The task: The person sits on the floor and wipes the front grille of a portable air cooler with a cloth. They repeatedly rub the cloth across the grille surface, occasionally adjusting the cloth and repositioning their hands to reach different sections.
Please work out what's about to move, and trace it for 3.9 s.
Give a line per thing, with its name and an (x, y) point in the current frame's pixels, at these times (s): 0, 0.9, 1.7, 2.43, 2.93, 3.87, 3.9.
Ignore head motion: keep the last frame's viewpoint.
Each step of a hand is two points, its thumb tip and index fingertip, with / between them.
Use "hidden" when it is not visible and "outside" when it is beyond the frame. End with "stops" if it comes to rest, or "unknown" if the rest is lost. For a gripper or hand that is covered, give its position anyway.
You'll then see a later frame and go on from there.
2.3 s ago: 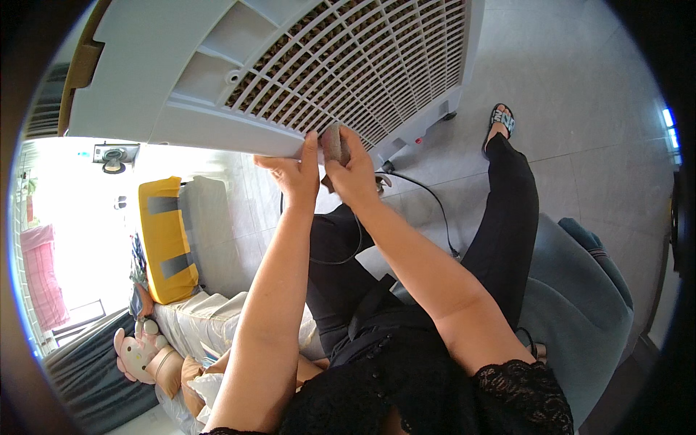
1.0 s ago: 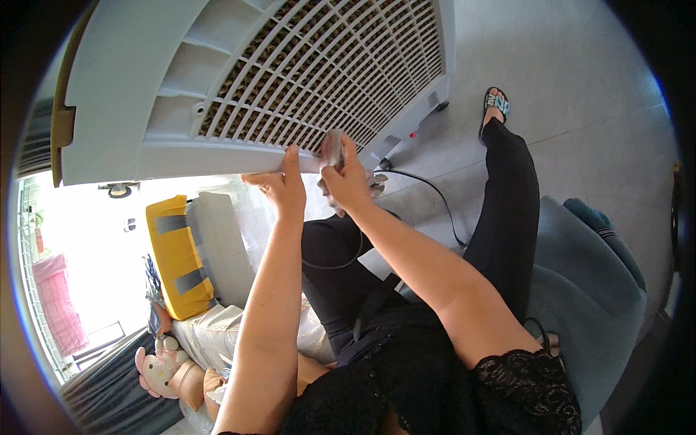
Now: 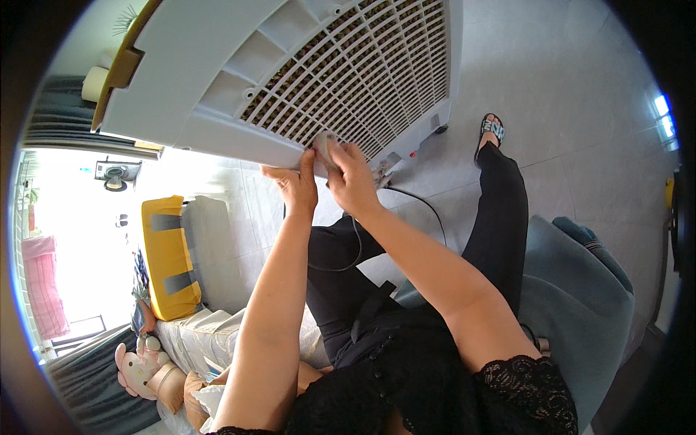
pink and grey cloth: (327, 150) (394, 213) (363, 199) (397, 195) (389, 193) (375, 180) (365, 181)
left hand: (311, 150)/(264, 153) (364, 205)/(378, 170) (339, 195)/(344, 182) (398, 244)/(380, 226) (344, 198)/(345, 195) (338, 178)/(349, 167) (344, 180)/(355, 171)
right hand: (334, 167)/(324, 141) (400, 186)/(378, 177) (387, 194)/(389, 168) (415, 178)/(409, 158) (428, 179)/(417, 159) (361, 189)/(376, 172) (359, 189)/(372, 173)

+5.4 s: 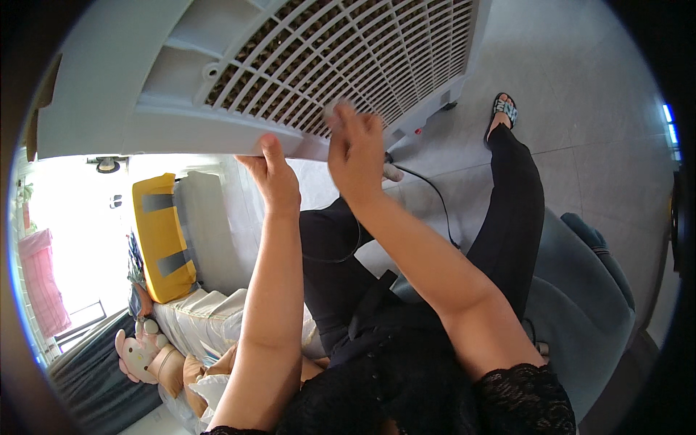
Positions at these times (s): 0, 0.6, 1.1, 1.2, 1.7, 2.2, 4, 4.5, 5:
pink and grey cloth: (335, 117) (325, 115) (329, 94) (306, 124) (318, 83) (319, 67) (296, 148) (286, 124) (297, 136)
left hand: (265, 138)/(237, 126) (259, 138)/(241, 127) (263, 135)/(244, 128) stops
right hand: (343, 133)/(340, 106) (325, 132)/(325, 105) (327, 115)/(333, 78) (310, 142)/(309, 109) (322, 102)/(314, 72) (315, 105)/(308, 89) (297, 163)/(291, 133) (294, 148)/(284, 119) (307, 151)/(296, 127)

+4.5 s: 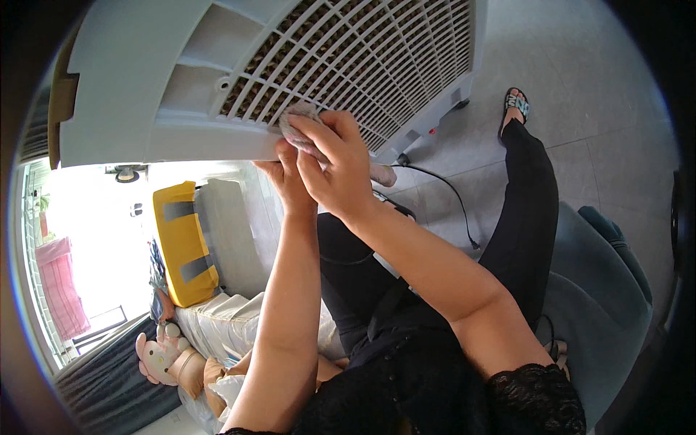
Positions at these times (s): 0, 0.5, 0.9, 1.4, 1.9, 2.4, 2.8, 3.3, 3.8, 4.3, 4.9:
pink and grey cloth: (300, 127) (312, 138) (317, 143) (344, 126) (367, 116) (359, 123) (358, 146) (354, 147) (355, 143) (373, 155) (383, 151)
left hand: (293, 142)/(270, 135) (278, 142)/(265, 134) (278, 142)/(261, 135) (280, 142)/(253, 135) (279, 144)/(253, 134) (281, 143)/(259, 132) (281, 145)/(256, 133) stops
right hand: (310, 150)/(298, 123) (323, 153)/(311, 130) (329, 161)/(323, 134) (340, 147)/(342, 121) (360, 126)/(369, 106) (355, 124)/(361, 113) (364, 117)/(362, 120) (368, 112)/(360, 120) (360, 118)/(362, 134) (377, 115)/(372, 123) (375, 109)/(369, 116)

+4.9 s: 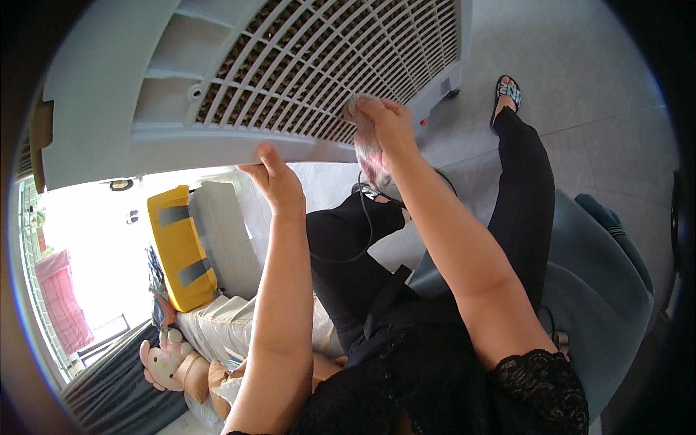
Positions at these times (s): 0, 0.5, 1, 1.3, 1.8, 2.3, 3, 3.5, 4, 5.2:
pink and grey cloth: (369, 148) (348, 166) (340, 164) (342, 163) (347, 136) (362, 111) (343, 164) (334, 166) (316, 162) (271, 123)
white portable air cooler: (277, 78) (277, 78) (277, 78) (277, 78) (277, 78) (277, 78) (277, 78) (277, 78) (277, 78) (266, 34)
left hand: (262, 148)/(235, 139) (261, 149)/(239, 138) (262, 149)/(239, 137) (262, 149)/(239, 137) (292, 135)/(247, 142) (298, 134)/(247, 142) (297, 134)/(250, 142) (287, 130)/(237, 137) (280, 146)/(249, 150) (250, 120)/(233, 124)
right hand: (357, 104)/(352, 113) (341, 132)/(338, 143) (334, 127)/(331, 139) (335, 124)/(331, 134) (353, 115)/(353, 112) (355, 107)/(354, 108) (341, 127)/(335, 133) (330, 132)/(330, 134) (306, 146)/(307, 127) unknown

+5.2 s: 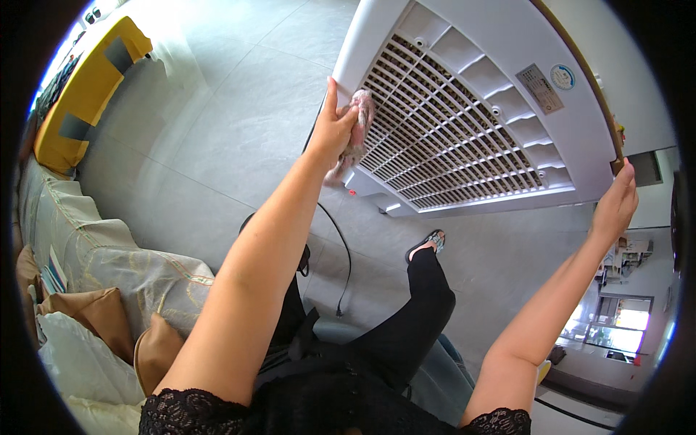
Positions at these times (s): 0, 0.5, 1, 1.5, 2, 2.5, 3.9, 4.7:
pink and grey cloth: (358, 128) (365, 148) (357, 114) (377, 127) (369, 132) (368, 143) (365, 91) (393, 98)
white portable air cooler: (473, 125) (452, 109) (450, 117) stops
left hand: (355, 109)/(328, 84) (366, 122)/(361, 117) (367, 110)/(365, 110) (374, 119)/(373, 119) (364, 118)/(368, 122) (360, 128)/(361, 130) (368, 105)/(378, 94) (379, 110)/(392, 96)
right hand: (627, 166)/(623, 156) (477, 151)/(498, 120) (415, 166)/(422, 148) (402, 160)/(411, 140) (398, 158)/(409, 139) (399, 159)/(409, 138) (393, 157)/(402, 141) (390, 157)/(400, 141)

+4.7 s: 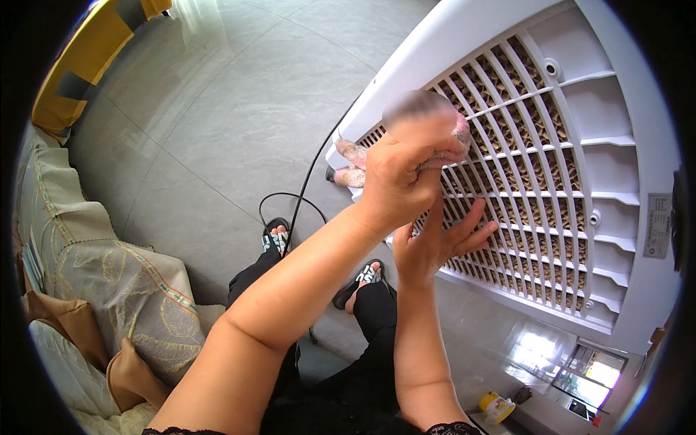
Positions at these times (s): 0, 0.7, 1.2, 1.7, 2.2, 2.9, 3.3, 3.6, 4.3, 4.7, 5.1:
pink and grey cloth: (448, 139) (442, 114) (378, 140) (382, 146) (387, 167) (387, 182) (373, 171) (374, 172) (372, 160) (374, 160) (363, 144)
left hand: (422, 150)/(449, 138) (438, 153)/(465, 139) (382, 143)/(378, 130) (382, 133)/(385, 134) (383, 144)/(386, 148) (380, 156)/(384, 160) (370, 151)/(370, 158) (370, 147)/(368, 151) (379, 147)/(377, 147) (377, 146)/(375, 145) (374, 137)/(372, 138)

